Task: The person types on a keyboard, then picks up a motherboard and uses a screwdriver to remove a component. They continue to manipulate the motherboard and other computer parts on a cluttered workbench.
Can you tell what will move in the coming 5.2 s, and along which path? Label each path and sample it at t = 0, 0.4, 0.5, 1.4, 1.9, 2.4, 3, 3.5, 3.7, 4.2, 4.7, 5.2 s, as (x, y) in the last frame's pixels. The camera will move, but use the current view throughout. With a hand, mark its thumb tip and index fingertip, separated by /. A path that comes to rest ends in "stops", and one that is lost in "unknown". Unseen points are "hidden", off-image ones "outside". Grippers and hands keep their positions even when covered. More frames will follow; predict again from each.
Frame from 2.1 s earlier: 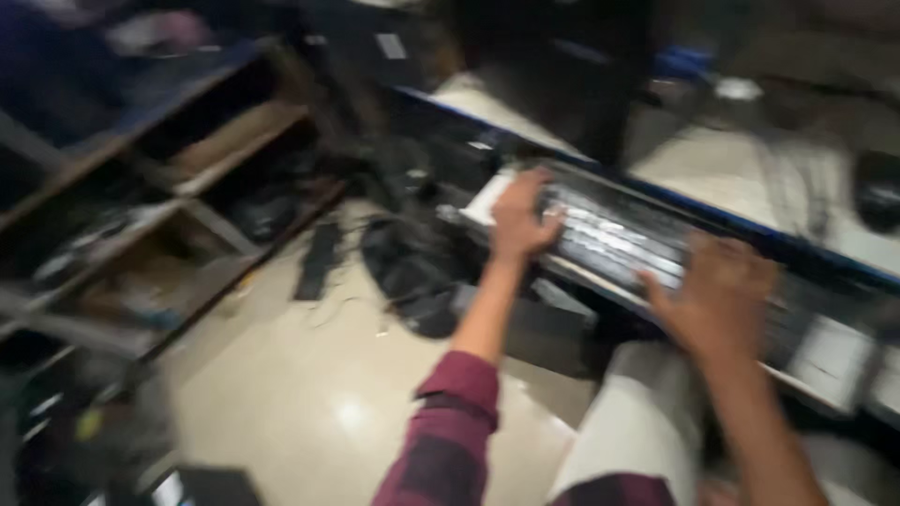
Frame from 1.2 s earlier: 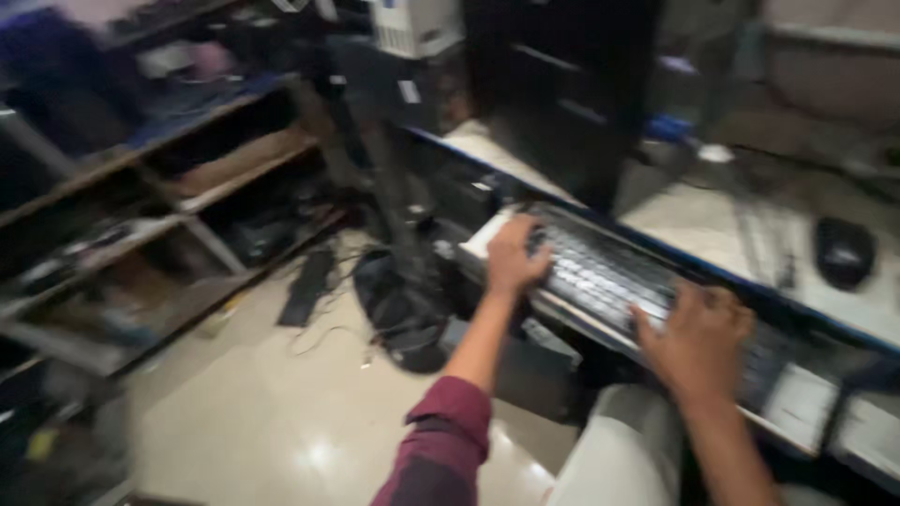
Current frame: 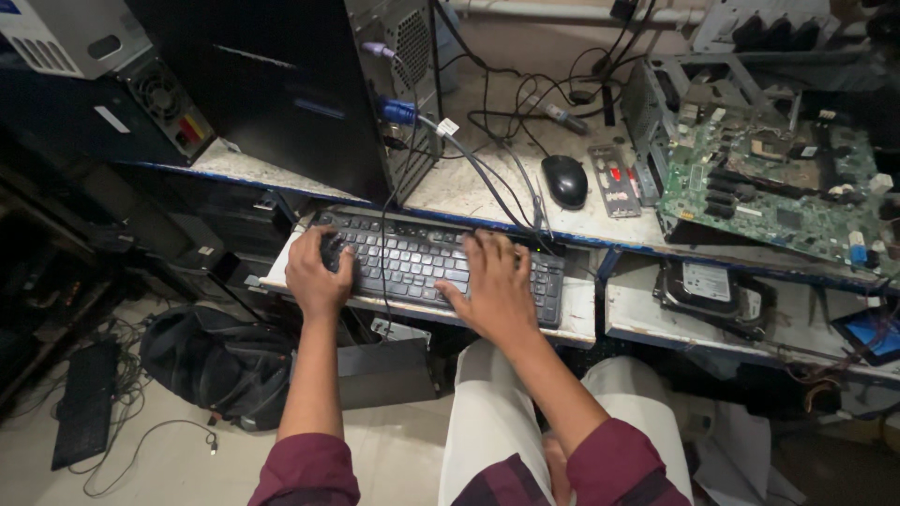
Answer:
right hand: (438, 283)/(471, 236) (434, 285)/(469, 234) (436, 282)/(471, 235) (434, 286)/(473, 238) (434, 283)/(475, 236) (430, 294)/(468, 232) (435, 285)/(471, 237) (435, 288)/(465, 239) (437, 284)/(471, 238) (436, 284)/(471, 238) (436, 287)/(468, 237) (459, 305)/(474, 275)

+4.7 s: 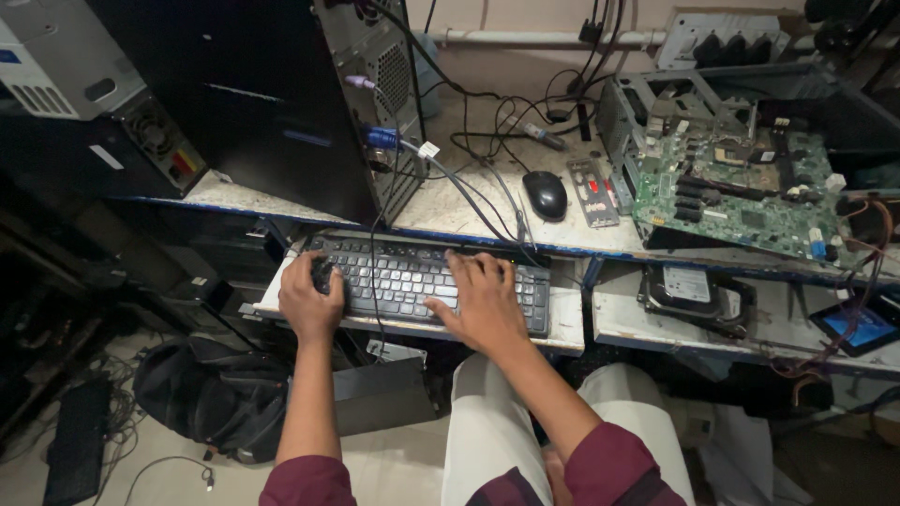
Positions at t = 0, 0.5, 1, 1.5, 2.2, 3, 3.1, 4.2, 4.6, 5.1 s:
left hand: (339, 261)/(322, 247) (337, 259)/(320, 245) (359, 268)/(332, 233) (384, 283)/(368, 233) (375, 276)/(341, 228) (372, 277)/(339, 232) (372, 277)/(339, 233) (375, 282)/(344, 232) (377, 287)/(348, 234) (377, 293)/(350, 239)
right hand: (426, 302)/(455, 252) (450, 319)/(463, 289) (459, 317)/(465, 310) (460, 318)/(467, 313) (462, 320)/(468, 319) (451, 323)/(470, 291) (451, 322)/(474, 286) (441, 325)/(462, 276) (441, 330)/(457, 289) (442, 325)/(464, 270)

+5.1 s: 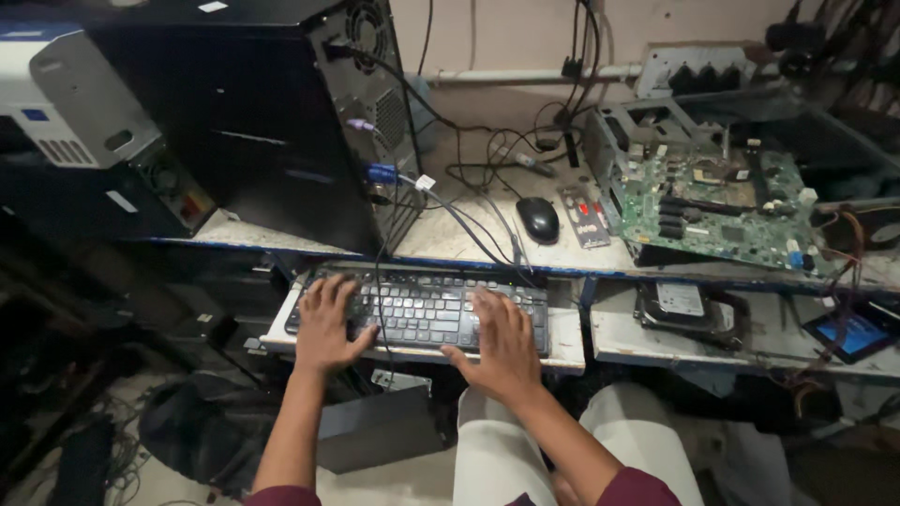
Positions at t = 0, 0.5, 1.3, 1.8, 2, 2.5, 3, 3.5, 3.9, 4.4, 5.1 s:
left hand: (380, 321)/(353, 270) (383, 319)/(352, 267) (381, 316)/(351, 267) (362, 319)/(330, 301) (549, 343)/(538, 327) (653, 354)/(642, 322) (645, 348)/(635, 326) stops
right hand: (445, 350)/(464, 296) (444, 351)/(461, 305) (445, 355)/(458, 316) (603, 317)/(618, 308) (687, 306)/(695, 308) (689, 306)/(696, 309) (686, 297)/(698, 304) (686, 310)/(693, 312) (894, 344)/(893, 352) (789, 319)/(810, 328) outside

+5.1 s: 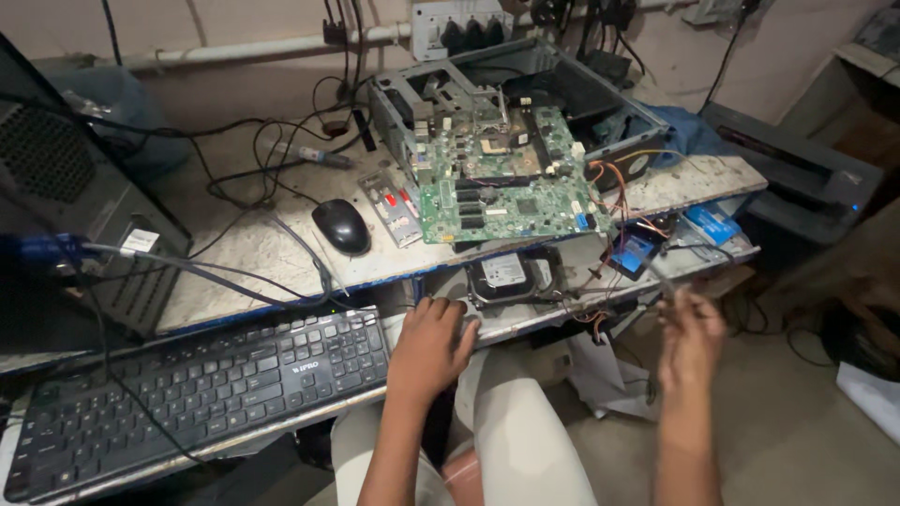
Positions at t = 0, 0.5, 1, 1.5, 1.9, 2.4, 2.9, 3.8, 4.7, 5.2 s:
green motherboard: (502, 177) (502, 177) (502, 177) (502, 177) (491, 173) (485, 164) stops
metal tweezers: (664, 284) (591, 323) (475, 332) (676, 235) (585, 264) (496, 236) (489, 242) (510, 225) (514, 250) (534, 250)
small black tool: hidden hidden (453, 321) (458, 344) stops
multicolored power cable: (616, 218) (616, 218) (616, 218) (616, 218) (594, 214) (602, 191) (590, 204) (589, 197) stops
left hand: (475, 327)/(463, 314) (476, 325)/(463, 311) (473, 340)/(465, 333) (483, 349)/(471, 327) stops
right hand: (683, 291)/(682, 290) (609, 336)/(599, 335) (473, 353)/(479, 331) (626, 233)/(620, 214) (577, 254)/(563, 240) (495, 221)/(495, 212) (493, 225)/(497, 220) (516, 225)/(507, 209) (499, 238)/(502, 207) (497, 253)/(498, 221)

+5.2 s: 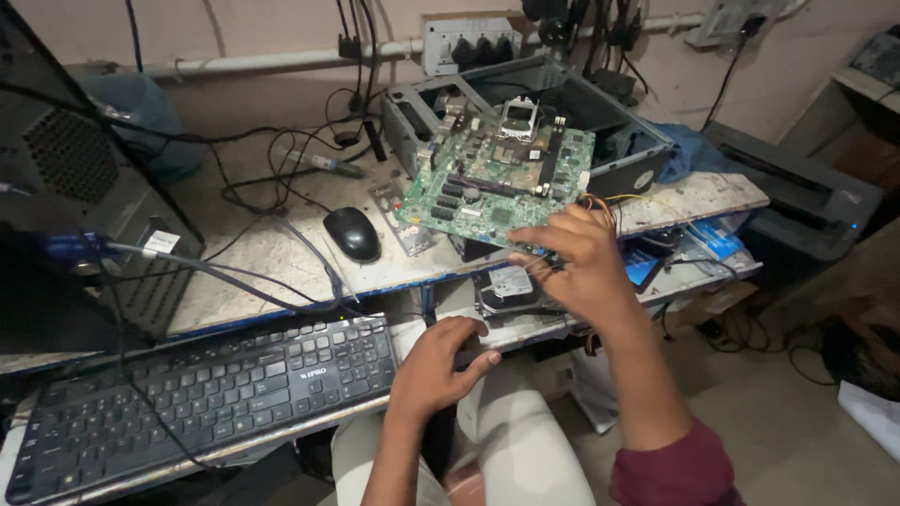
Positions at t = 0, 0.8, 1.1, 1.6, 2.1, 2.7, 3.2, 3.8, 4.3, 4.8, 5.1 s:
green motherboard: (499, 176) (497, 184) (491, 220) (415, 280) (410, 293) (428, 287) (428, 286) (425, 288) (401, 302) (370, 298) (388, 293)
metal tweezers: (546, 263) (607, 226) (556, 301) hidden hidden hidden hidden (498, 390) (477, 392) (446, 357) (476, 360)
small black tool: (468, 350) (467, 349) (444, 324) hidden hidden hidden hidden hidden hidden hidden hidden
multicolored power cable: (602, 211) (596, 217) (578, 297) (535, 323) (524, 330) hidden hidden hidden hidden hidden (481, 282)
left hand: (498, 357)/(479, 333) (495, 356)/(480, 330) (443, 348)/(442, 292) (399, 358)/(425, 313) (432, 376)/(443, 347) (464, 364)/(454, 343) (472, 367)/(461, 339) (457, 365)/(457, 346) (423, 395)/(434, 386) (411, 372)/(421, 391) (441, 360)/(451, 398)
right hand: (509, 265)/(511, 234) (573, 237)/(583, 267) (507, 315)/(509, 315) (494, 383)/(488, 375) (500, 398)/(510, 399) (466, 272)/(467, 246) (448, 283)/(454, 265) (464, 336)/(483, 331) (451, 336)/(467, 333) (420, 318)/(432, 312) (451, 317)/(463, 311)

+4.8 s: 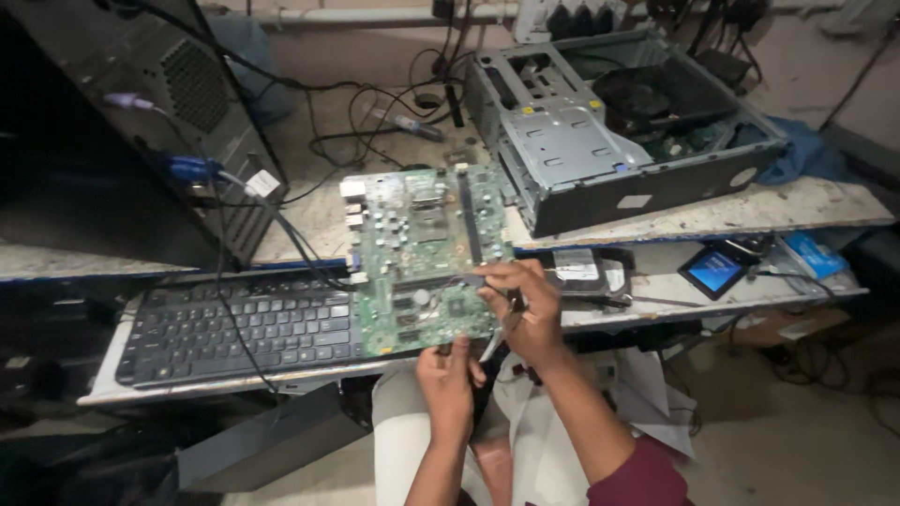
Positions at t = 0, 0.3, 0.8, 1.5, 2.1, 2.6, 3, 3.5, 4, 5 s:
metal tweezers: (502, 329) (532, 337) (507, 341) (536, 332) (551, 265) (514, 244) (531, 253) (586, 278) (575, 278) (571, 277)
small black tool: hidden hidden hidden hidden (387, 304) (380, 318) (382, 320) (384, 322) (381, 325) (374, 316)
multicolored power cable: hidden (546, 262) (545, 267) (545, 267) hidden hidden hidden (544, 315) (540, 323) (541, 323)
left hand: (462, 338)/(468, 359) (492, 332)/(496, 370) (474, 345)/(465, 344) (455, 310)/(444, 285) (394, 295)/(394, 271) (393, 329)/(389, 313) (383, 318)/(387, 323) (382, 330)/(388, 319) (372, 335)/(385, 325) (381, 319)/(386, 320)
right hand: (481, 287)/(495, 283) (512, 292)/(525, 288) (496, 293)/(510, 289) (511, 294)/(508, 291) (539, 262)/(524, 258) (507, 251)/(498, 236) (523, 262)/(516, 250) (599, 283)/(593, 269) (587, 273)/(580, 269) (580, 274)/(571, 270)

